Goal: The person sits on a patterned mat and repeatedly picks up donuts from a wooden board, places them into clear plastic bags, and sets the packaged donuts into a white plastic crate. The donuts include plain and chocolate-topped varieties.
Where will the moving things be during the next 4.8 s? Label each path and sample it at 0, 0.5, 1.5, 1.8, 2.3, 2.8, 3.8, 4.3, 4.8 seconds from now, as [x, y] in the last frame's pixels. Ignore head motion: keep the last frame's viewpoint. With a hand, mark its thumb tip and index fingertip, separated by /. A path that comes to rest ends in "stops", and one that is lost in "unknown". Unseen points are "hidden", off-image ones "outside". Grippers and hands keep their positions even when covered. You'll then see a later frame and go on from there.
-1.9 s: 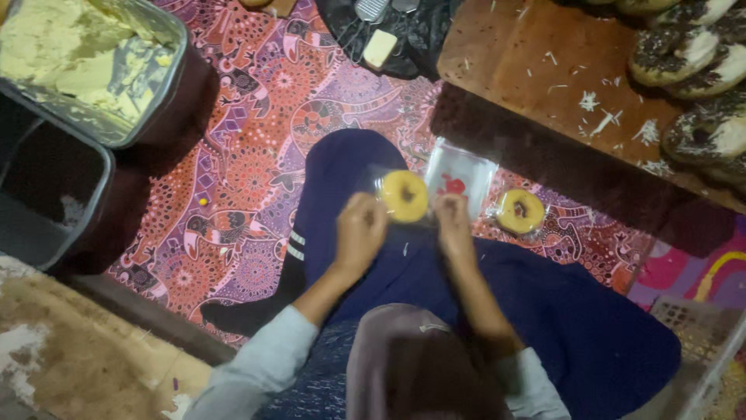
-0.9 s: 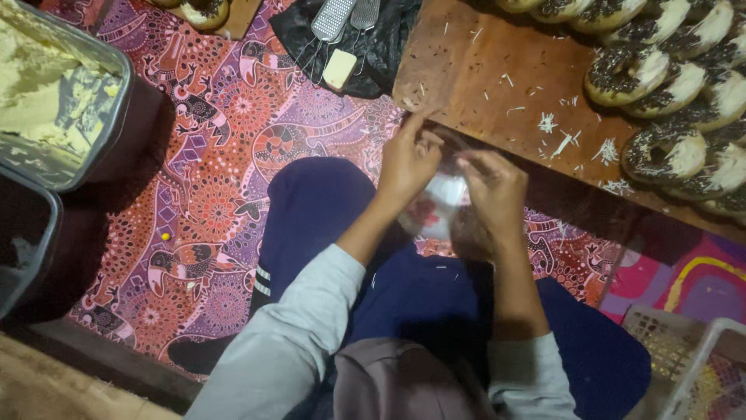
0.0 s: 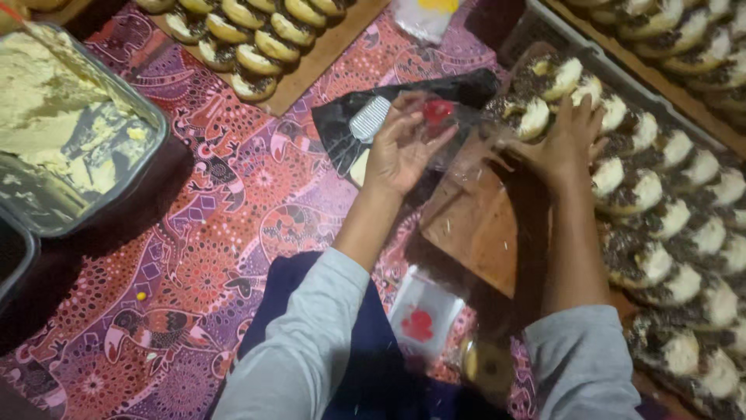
chocolate and cheese donut: [518, 119] [499, 206] [429, 313] [435, 344] [415, 335] [344, 389] [312, 402] [320, 384] [330, 356]
clear plastic bag with red logo: [449, 126] [443, 149] [426, 300] [428, 334] [408, 329] [335, 387] [312, 400] [320, 385] [330, 358]
left hand: [415, 122]/[412, 101] [392, 124]/[421, 120] [422, 364]/[442, 319] [402, 379]/[392, 366] [395, 346]/[413, 316] outside/[355, 416] [286, 381]/[301, 360] [261, 350]/[304, 342] [300, 350]/[299, 374]
right hand: [505, 146]/[566, 96] [460, 223]/[522, 184] [415, 338]/[463, 311] [422, 357]/[467, 340] [402, 357]/[439, 322] [355, 410]/[360, 366] [412, 342]/[415, 317] [358, 358]/[341, 342] [369, 351]/[376, 365]

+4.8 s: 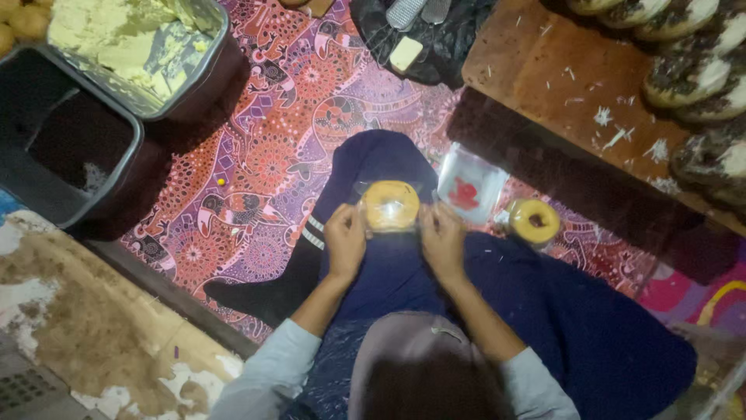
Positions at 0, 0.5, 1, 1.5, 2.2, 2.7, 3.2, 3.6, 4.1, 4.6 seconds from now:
chocolate and cheese donut: [390, 205] [517, 208] [516, 204] [682, 332] hidden hidden hidden hidden hidden hidden
chocolate and cheese donut: [711, 161] [711, 161] [711, 161] [711, 161] [711, 161] [711, 161] [711, 161] [711, 161] [711, 161] [685, 163]
clear plastic bag with red logo: [390, 207] [517, 208] [516, 204] [680, 330] hidden hidden hidden hidden hidden hidden
clear plastic bag with red logo: hidden hidden hidden hidden hidden [572, 200] [561, 185] [573, 150] [559, 93] [546, 75]
left hand: [365, 196]/[364, 219] [489, 198]/[482, 193] [518, 197]/[518, 185] [547, 210]/[542, 194] [490, 149]/[493, 136] [566, 201]/[591, 191] [544, 163]/[551, 153] [573, 111]/[576, 92] [524, 54]/[541, 53] [512, 48]/[531, 46]
right hand: [425, 200]/[431, 215] [534, 195]/[515, 195] [544, 190]/[529, 196] [691, 352]/[705, 312] outside [615, 228]/[662, 208] [583, 201]/[585, 180] [554, 165]/[557, 143] [673, 105]/[726, 76] [633, 156]/[653, 121]

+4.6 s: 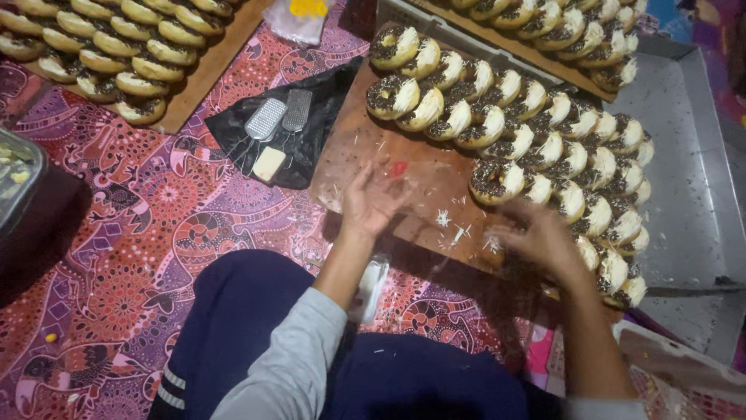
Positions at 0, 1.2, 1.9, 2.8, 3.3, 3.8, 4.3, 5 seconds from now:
chocolate and cheese donut: [527, 243] [421, 213] [293, 326] [312, 293] [304, 294] [344, 300] [416, 285] [417, 291]
clear plastic bag with red logo: [402, 184] [417, 214] [281, 329] [302, 302] [298, 298] [342, 301] [416, 284] [417, 291]
clear plastic bag with red logo: hidden hidden hidden hidden hidden hidden [366, 272] [436, 248]
left hand: [367, 167]/[384, 162] [416, 271]/[413, 262] [256, 304]/[266, 295] [276, 334]/[279, 326] [258, 316]/[261, 318] [319, 307]/[314, 308] [363, 270]/[362, 259] [424, 279]/[425, 263]
right hand: [484, 247]/[493, 212] [407, 243]/[443, 215] [277, 337]/[278, 327] [306, 349]/[315, 292] [324, 292]/[320, 299] [364, 292]/[368, 282] [412, 266]/[435, 256] [424, 262]/[434, 236]

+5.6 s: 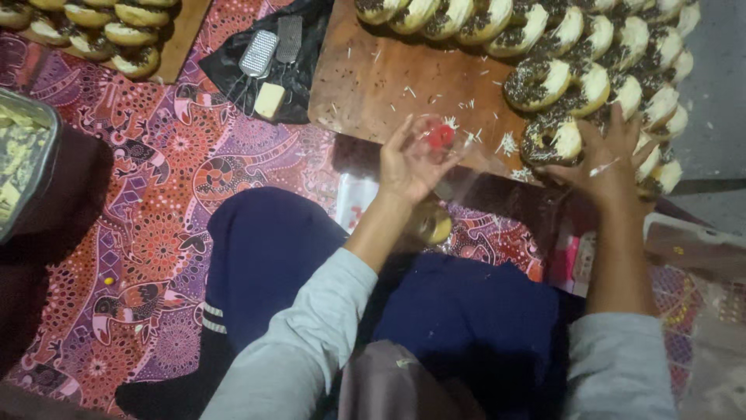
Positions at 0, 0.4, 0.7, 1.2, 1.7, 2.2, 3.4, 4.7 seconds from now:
chocolate and cheese donut: [551, 141] [459, 184] [434, 184] [426, 183] [403, 168] [388, 170] [385, 178] [384, 194]
clear plastic bag with red logo: [446, 146] [432, 154] [412, 163] [425, 172] [410, 168] [394, 167] [385, 178] [387, 191]
left hand: [410, 120]/[433, 118] [389, 134]/[416, 122] [370, 141]/[382, 128] [389, 161]/[398, 141] [362, 147]/[395, 141] [342, 143]/[392, 143] [358, 165]/[367, 144] [358, 181]/[372, 154]
right hand: [548, 175]/[582, 114] [442, 206]/[487, 168] [417, 207]/[457, 170] [402, 196]/[453, 157] [500, 150]/[506, 136] [472, 148]/[471, 134] [411, 188]/[418, 171] [375, 229]/[413, 183]

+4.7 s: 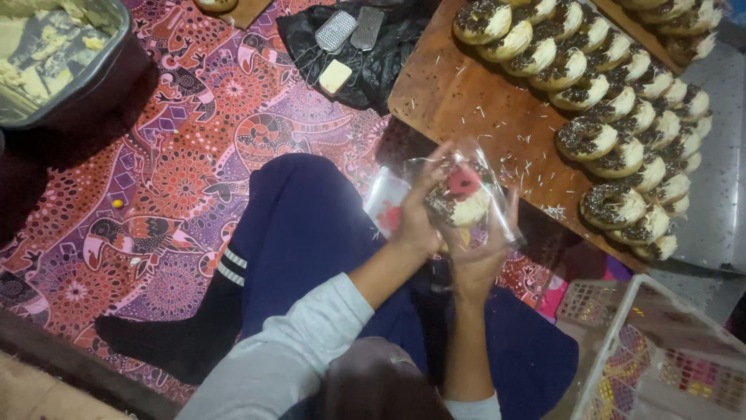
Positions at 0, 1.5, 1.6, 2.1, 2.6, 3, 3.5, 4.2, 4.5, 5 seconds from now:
chocolate and cheese donut: [457, 194] [337, 267] [340, 264] [343, 250] [324, 210] [414, 238] [452, 231] [460, 241] [463, 246] [463, 246]
chocolate and cheese donut: [585, 139] [585, 139] [585, 139] [585, 139] [585, 139] [585, 139] [585, 139] [585, 139] [585, 139] [593, 160]
clear plastic bag with red logo: [462, 191] [335, 268] [338, 265] [343, 242] [323, 212] [414, 238] [453, 230] [457, 238] [459, 241] [462, 247]
clear plastic bag with red logo: hidden hidden hidden hidden hidden hidden [410, 212] [502, 183] [511, 189] [491, 155]
left hand: [436, 175]/[451, 155] [326, 240]/[331, 231] [328, 243]/[331, 234] [321, 245]/[317, 227] [294, 232]/[300, 240] [391, 235]/[390, 231] [411, 201]/[413, 194] [488, 214]/[495, 205] [496, 148]/[499, 142] [469, 129]/[488, 130]
right hand: [444, 222]/[493, 190] [332, 253]/[315, 227] [346, 243]/[337, 214] [371, 265]/[363, 240] [375, 221]/[375, 230] [430, 228]/[430, 231] [460, 202]/[488, 196] [483, 200]/[498, 168] [481, 207]/[485, 179] [580, 181]/[619, 156]

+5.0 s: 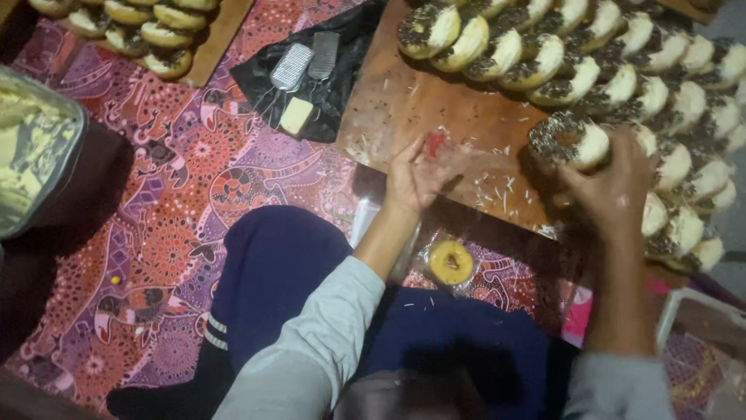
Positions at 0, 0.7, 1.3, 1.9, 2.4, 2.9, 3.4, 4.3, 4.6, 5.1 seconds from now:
chocolate and cheese donut: [568, 141] [439, 203] [383, 270] [271, 344] [291, 307] [290, 311] [298, 280] [459, 231] [446, 237] [441, 237]
clear plastic bag with red logo: [449, 157] [441, 193] [375, 259] [274, 341] [295, 303] [292, 309] [300, 279] [459, 230] [446, 236] [448, 238]
left hand: [419, 134]/[440, 131] [415, 196]/[445, 181] [393, 336]/[398, 302] [264, 297]/[283, 289] [282, 341]/[283, 317] [252, 295]/[260, 292] [265, 302]/[263, 309] [450, 222]/[433, 218] [447, 232]/[431, 227] [422, 231]/[437, 228]
right hand: [556, 169]/[596, 132] [427, 226]/[472, 187] [392, 279]/[400, 237] [281, 332]/[253, 312] [333, 336]/[332, 284] [320, 277]/[319, 276] [351, 277]/[362, 286] [465, 229]/[473, 225] [474, 237]/[464, 236] [525, 267]/[527, 257]

